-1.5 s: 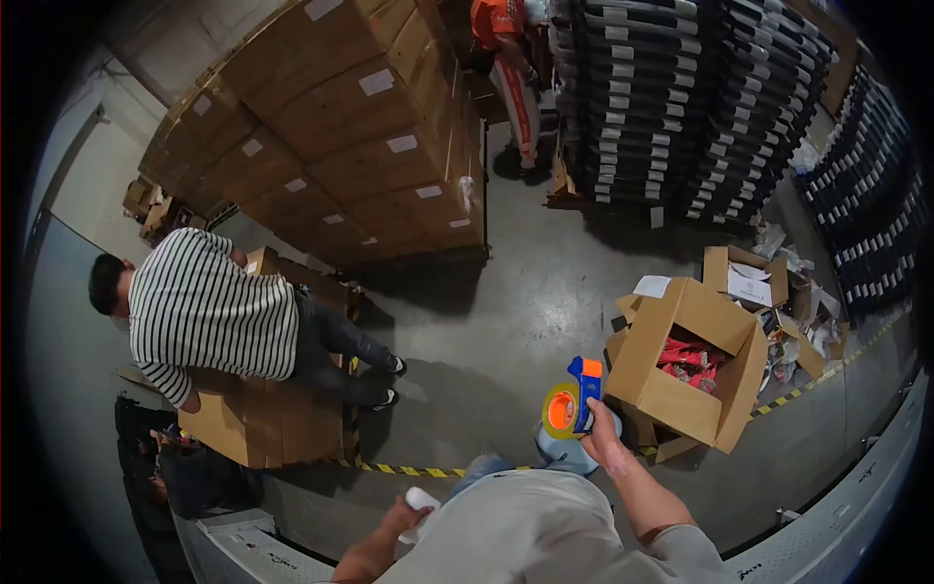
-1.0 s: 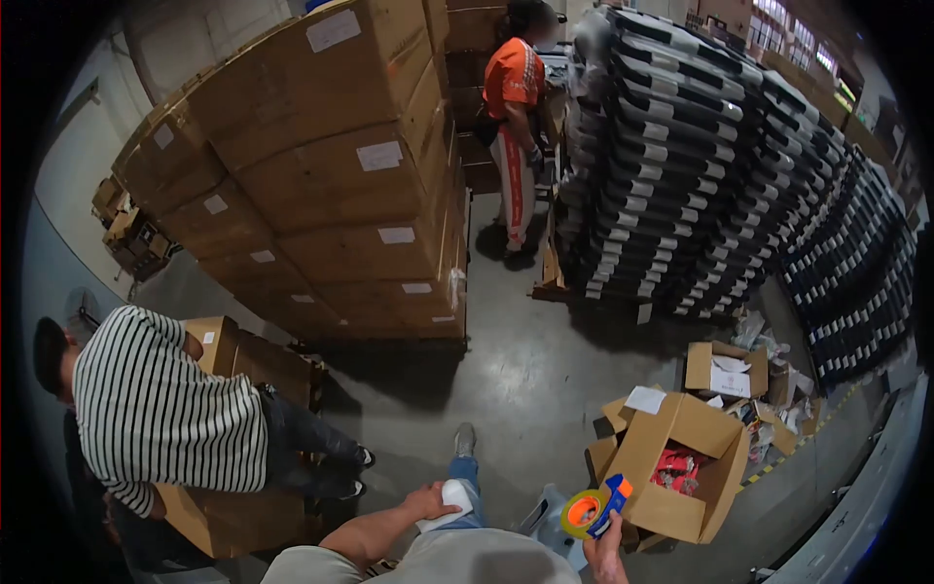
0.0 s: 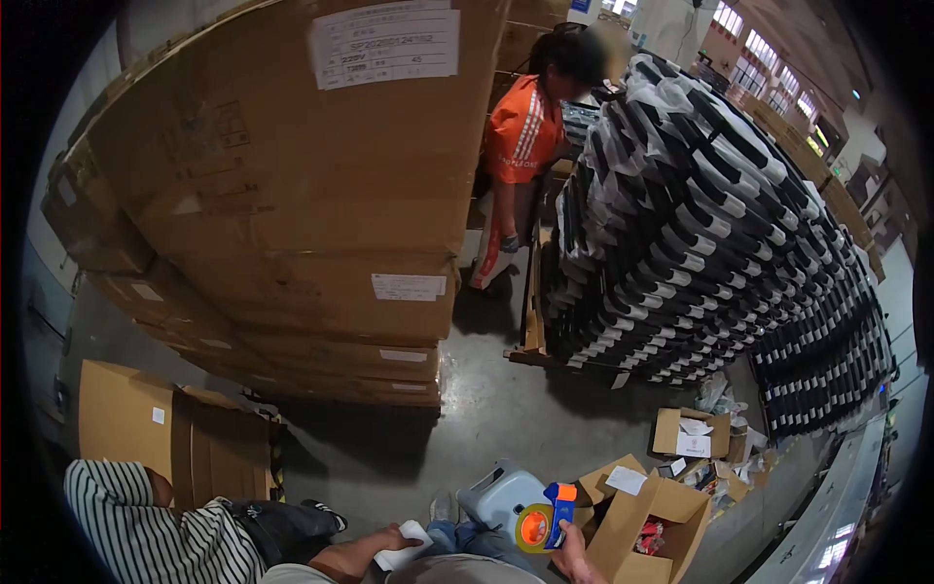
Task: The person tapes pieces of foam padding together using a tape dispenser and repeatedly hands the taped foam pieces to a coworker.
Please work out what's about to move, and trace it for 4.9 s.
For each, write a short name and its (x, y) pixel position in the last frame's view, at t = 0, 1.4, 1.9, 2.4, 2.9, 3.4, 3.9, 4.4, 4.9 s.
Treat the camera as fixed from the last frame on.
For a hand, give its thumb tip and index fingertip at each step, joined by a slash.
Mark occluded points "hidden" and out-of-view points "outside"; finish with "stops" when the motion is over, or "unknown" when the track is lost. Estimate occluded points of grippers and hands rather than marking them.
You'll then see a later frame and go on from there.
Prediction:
blue and orange tape dispenser: (547, 520) (612, 481) (628, 447) (596, 409) (535, 426) (568, 401) (591, 445) (568, 433) (563, 432)
stack of white foam sheets: (404, 545) (406, 449) (480, 433) (537, 410) (522, 428) (532, 421) (548, 421) (538, 408) (538, 405)
left hand: (423, 543)/(394, 528) (426, 453)/(413, 451) (497, 433)/(473, 405) (548, 400)/(530, 399) (530, 421)/(517, 423) (536, 417)/(532, 408) (559, 429)/(564, 415) (537, 414)/(545, 395) (533, 415)/(539, 400)
right hand: (562, 520)/(549, 513) (623, 487)/(614, 480) (641, 449)/(630, 446) (604, 409)/(596, 410) (540, 422)/(533, 426) (577, 403)/(570, 401) (600, 450)/(595, 442) (577, 439)/(568, 432) (569, 437)/(563, 432)

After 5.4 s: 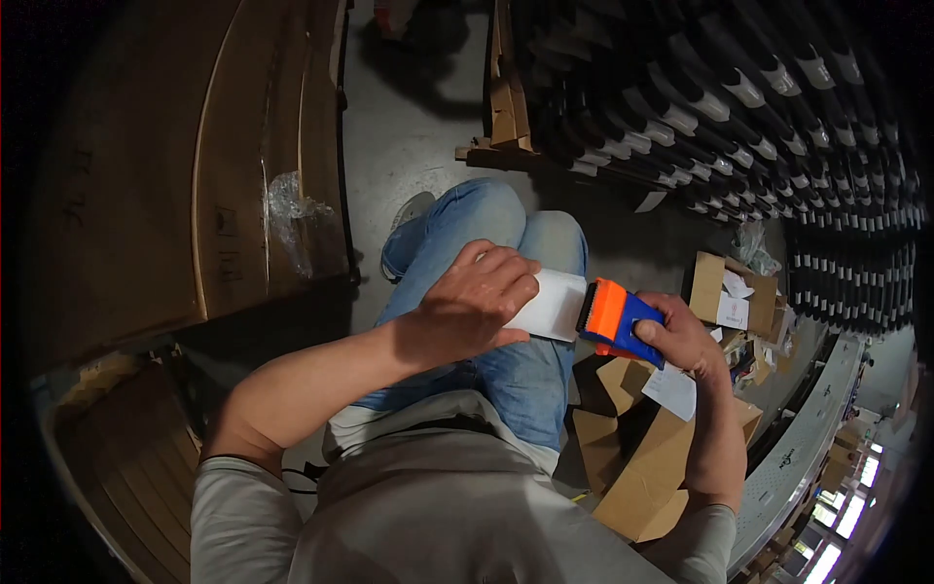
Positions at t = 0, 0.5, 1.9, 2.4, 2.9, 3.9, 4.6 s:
blue and orange tape dispenser: (623, 323) (581, 302) (624, 319) (563, 317) (605, 326) (644, 336) (688, 343)
left hand: (517, 338)/(532, 289) (517, 338)/(534, 285) (528, 338)/(542, 293) (527, 337)/(537, 290) (531, 349)/(557, 309) stops
right hand: (641, 328)/(624, 320) (583, 311)/(627, 309) (631, 326)/(635, 323) (550, 314)/(589, 307) (598, 332)/(620, 313) (641, 346)/(673, 337) (641, 362)/(668, 337)

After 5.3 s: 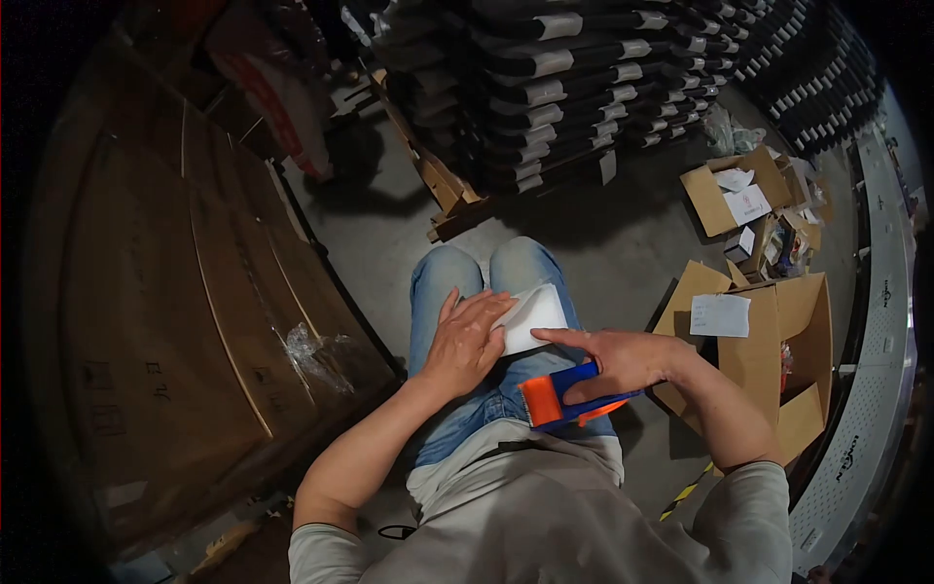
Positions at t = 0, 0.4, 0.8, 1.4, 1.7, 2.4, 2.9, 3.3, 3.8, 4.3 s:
blue and orange tape dispenser: (572, 397) (573, 391) (579, 382) (578, 378) (578, 382) (576, 382) (572, 380) (589, 356) (559, 306) (532, 324)
stack of white foam sheets: (530, 321) (506, 327) (507, 325) (507, 327) (504, 328) (501, 328) (504, 321) (508, 323) (502, 330) (508, 335)
taped white foam sheet: (511, 310) (450, 246) (338, 157) (267, 121) (250, 113) (237, 122) hidden hidden hidden hidden
left hand: (501, 332)/(512, 303) (439, 243)/(445, 241) (330, 147)/(329, 148) (254, 119)/(252, 117) (244, 113)/(241, 113) (227, 117)/(225, 132) (455, 262)/(446, 234) (502, 356)/(500, 314) (506, 356)/(499, 315) (507, 358)/(494, 320)
right hand: (570, 405)/(544, 340) (552, 389)/(536, 330) (563, 359)/(541, 344) (562, 365)/(534, 328) (554, 374)/(536, 330) (554, 374)/(537, 330) (553, 380)/(533, 324) (578, 359)/(561, 314) (549, 317)/(568, 283) (520, 328)/(539, 300)

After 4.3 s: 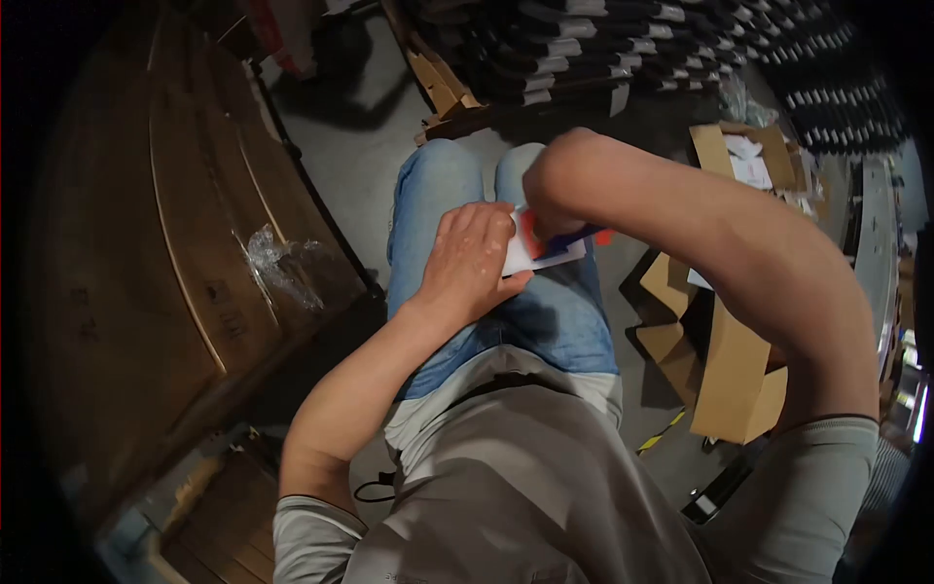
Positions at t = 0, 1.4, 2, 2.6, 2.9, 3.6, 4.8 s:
blue and orange tape dispenser: (559, 237) (643, 222) (705, 247) (594, 318) (595, 317) hidden hidden
stack of white foam sheets: (527, 247) (546, 231) (537, 236) (576, 231) (574, 238) hidden hidden
taped white foam sheet: hidden hidden hidden (559, 215) (569, 211) (375, 118) (260, 17)
left hand: (520, 275)/(514, 226) (527, 274)/(557, 229) (516, 280)/(542, 236) (522, 247)/(553, 220) (533, 231)/(564, 202) (357, 119)/(362, 109) outside
right hand: (547, 240)/(568, 210) (634, 228)/(650, 198) (690, 250)/(699, 227) (588, 311)/(566, 243) (587, 305)/(564, 242) unknown

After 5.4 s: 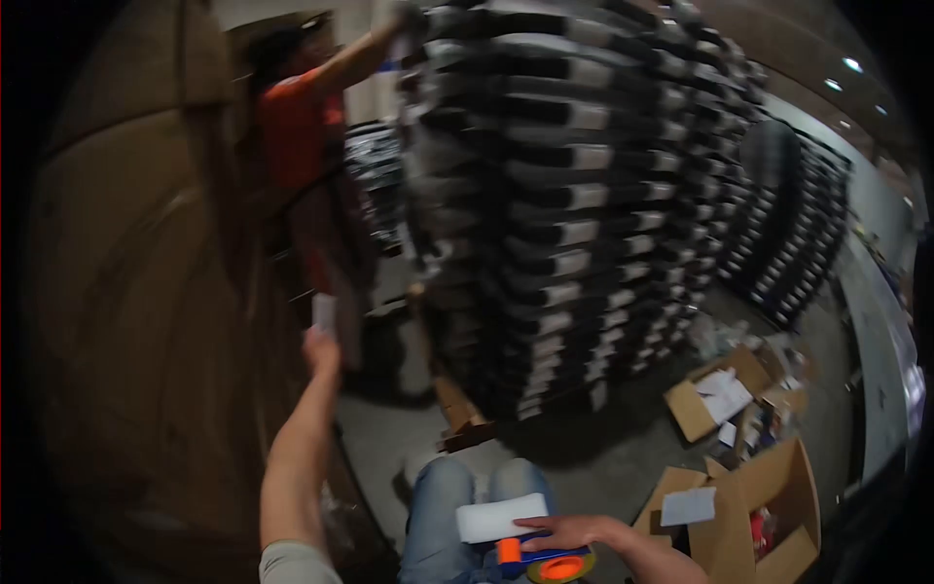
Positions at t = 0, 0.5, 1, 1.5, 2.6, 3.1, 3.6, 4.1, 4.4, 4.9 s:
blue and orange tape dispenser: (547, 559) (542, 560) (545, 558) hidden (544, 556) (547, 548) (546, 499) (533, 514) (543, 516) (555, 509)
taped white foam sheet: (324, 320) (335, 293) (353, 296) (358, 289) hidden hidden hidden hidden hidden hidden
left hand: (320, 329)/(318, 325) (399, 282)/(395, 277) (571, 270)/(567, 264) (615, 244)/(611, 239) (479, 483)/(479, 461) (494, 543)/(495, 510) (494, 539)/(493, 509) (505, 541)/(505, 510) (513, 546)/(519, 517) (510, 539)/(517, 516)

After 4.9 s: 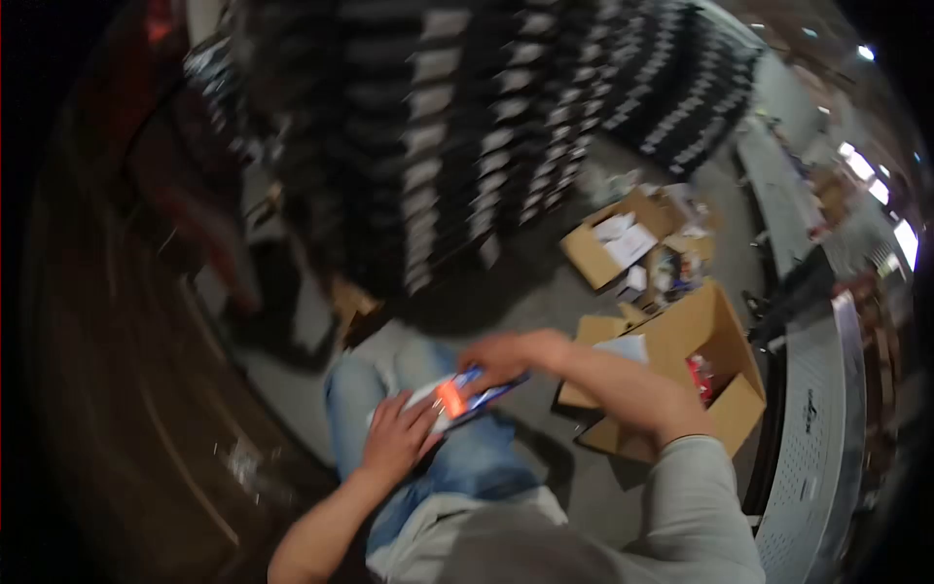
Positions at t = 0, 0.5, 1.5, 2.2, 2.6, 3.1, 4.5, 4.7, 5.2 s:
blue and orange tape dispenser: (474, 390) (499, 373) (496, 375) (491, 382) (556, 408) (487, 452) stops
left hand: (437, 438)/(434, 410) (433, 437)/(430, 408) (453, 427)/(456, 393) (457, 424)/(459, 393) (441, 413)/(442, 385) (427, 417)/(444, 385) (226, 244)/(221, 239) (224, 242)/(214, 237) (218, 244)/(210, 233)
right hand: (465, 399)/(468, 377) (490, 383)/(499, 365) (488, 383)/(508, 351) (482, 393)/(495, 365) (539, 418)/(543, 391) (465, 447)/(441, 418) (459, 435)/(438, 418) stops

